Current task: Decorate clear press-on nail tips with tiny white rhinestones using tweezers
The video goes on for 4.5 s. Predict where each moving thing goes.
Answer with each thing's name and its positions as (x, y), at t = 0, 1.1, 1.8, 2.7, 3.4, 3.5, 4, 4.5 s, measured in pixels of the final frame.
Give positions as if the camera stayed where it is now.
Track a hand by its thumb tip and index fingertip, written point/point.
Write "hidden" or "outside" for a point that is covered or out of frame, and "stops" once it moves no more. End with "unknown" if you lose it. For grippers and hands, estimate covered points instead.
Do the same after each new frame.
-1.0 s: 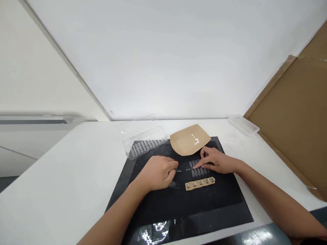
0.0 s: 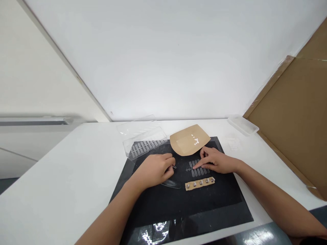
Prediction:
left hand: (171, 166)/(171, 168) (191, 177)/(192, 172) (192, 176)/(190, 172) (190, 167)/(190, 166) (193, 177)/(194, 166) (194, 178)/(194, 166) (196, 177)/(194, 169) (196, 171)/(193, 168)
right hand: (202, 166)/(194, 169) (201, 167)/(195, 168) (201, 172)/(195, 170) stops

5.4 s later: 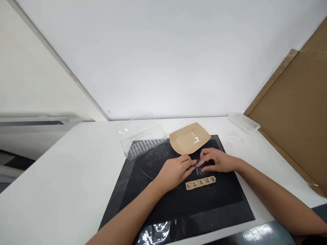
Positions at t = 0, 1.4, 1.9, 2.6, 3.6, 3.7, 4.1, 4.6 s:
clear press-on nail tip: hidden (191, 169) (191, 169) (186, 171) (185, 175) (185, 175) (185, 175) hidden
left hand: (193, 167)/(196, 163) (189, 170)/(189, 169) (190, 170)/(190, 171) (187, 171)/(185, 172) (185, 165)/(183, 165) (185, 165)/(186, 164) (187, 169)/(187, 164) (188, 169)/(187, 169)
right hand: (203, 173)/(196, 168) (202, 172)/(192, 164) (203, 172)/(193, 165) (203, 172)/(193, 165) (203, 172)/(195, 166) (203, 173)/(195, 166) (202, 164)/(197, 163) (198, 170)/(192, 159)

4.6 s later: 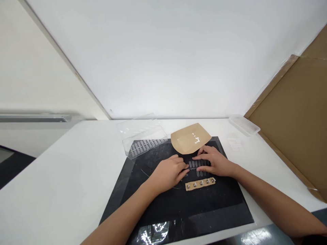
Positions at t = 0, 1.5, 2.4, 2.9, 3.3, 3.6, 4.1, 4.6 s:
left hand: (188, 170)/(187, 170) (189, 170)/(187, 171) (192, 169)/(195, 165) (191, 169)/(195, 171) (192, 174)/(196, 175) (193, 173)/(195, 171) (190, 165)/(191, 165) (192, 167)/(191, 169)
right hand: (198, 171)/(193, 160) (196, 168)/(196, 162) (197, 166)/(196, 166) (197, 166)/(197, 166) (197, 166)/(197, 165) (198, 165)/(198, 163) (199, 166)/(201, 168) (199, 164)/(202, 166)

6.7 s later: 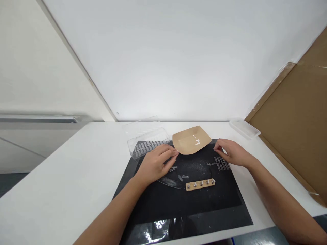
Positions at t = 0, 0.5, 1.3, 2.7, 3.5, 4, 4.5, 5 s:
clear plastic strip of nail tips: (220, 163) (214, 163) (214, 163) (214, 162) (211, 161) (218, 160) (225, 158) (225, 158)
clear press-on nail tip: hidden hidden (174, 167) (174, 167) (176, 169) (190, 169) (195, 165) (196, 166)
clear press-on nail tip: (177, 153) (184, 167) (183, 164) stops
left hand: (175, 155)/(177, 156) (181, 167)/(183, 169) (170, 178)/(169, 176) (170, 171)/(170, 168) (175, 170)/(175, 173) (188, 170)/(190, 168) (193, 165)/(195, 164) (196, 168)/(194, 171)
right hand: (218, 151)/(217, 152) (207, 165)/(206, 166) (212, 165)/(206, 167) (210, 154)/(204, 155) (208, 157)/(203, 157) (206, 160)/(201, 160) (196, 170)/(194, 165) (197, 171)/(198, 169)

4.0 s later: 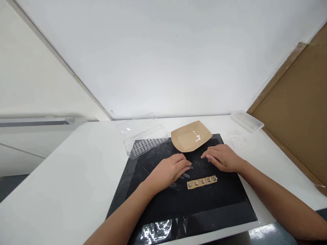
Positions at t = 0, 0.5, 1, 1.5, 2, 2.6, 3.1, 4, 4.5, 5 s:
brown paper tray with white rhinestones: (191, 137) (191, 137) (191, 137) (191, 136) (191, 143) stops
shiny glass nail file: (173, 186) (173, 186) (173, 186) (173, 186) (173, 186) (173, 186) (173, 186) (173, 186) (171, 180) (163, 178)
clear press-on nail tip: (191, 167) (196, 164) (197, 165) (201, 156) (201, 152) (198, 162) (197, 163) (204, 152) (208, 150) (203, 154)
left hand: (189, 168)/(191, 166) (194, 164)/(196, 163) (196, 167)/(195, 170) (183, 157)/(186, 150) (181, 159)/(182, 160) (192, 168)/(205, 166) (189, 167)/(196, 164) (172, 169)/(178, 164) (163, 183)/(165, 176) (159, 182)/(161, 178)
right hand: (207, 157)/(202, 158) (196, 169)/(195, 163) (198, 171)/(198, 168) (201, 156)/(203, 157) (203, 152)/(204, 154) (199, 167)/(201, 171) (196, 174)/(198, 168) (207, 152)/(207, 155) (209, 150)/(210, 153) (205, 153)/(209, 156)

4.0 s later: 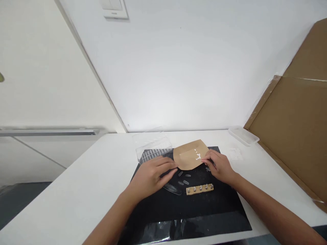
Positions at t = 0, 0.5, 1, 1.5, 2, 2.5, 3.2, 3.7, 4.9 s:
shiny glass nail file: (171, 188) (173, 186) (166, 181) (188, 152) (183, 153) stops
clear press-on nail tip: (201, 160) (205, 159) (201, 162) (201, 159) (191, 149) (187, 151) (186, 153) (190, 149) (187, 148)
left hand: (174, 172)/(179, 168) (166, 188)/(168, 182) (163, 185)/(165, 181) (184, 157)/(187, 153) (183, 156)/(186, 152) (182, 157)/(185, 153) (183, 156)/(185, 155) stops
right hand: (204, 160)/(204, 162) (206, 158)/(207, 161) (203, 162)/(207, 165) (203, 159)/(205, 162) (192, 148)/(195, 152) (189, 151)/(192, 156) (187, 153)/(190, 157) (191, 148)/(194, 154) (189, 149)/(191, 153)

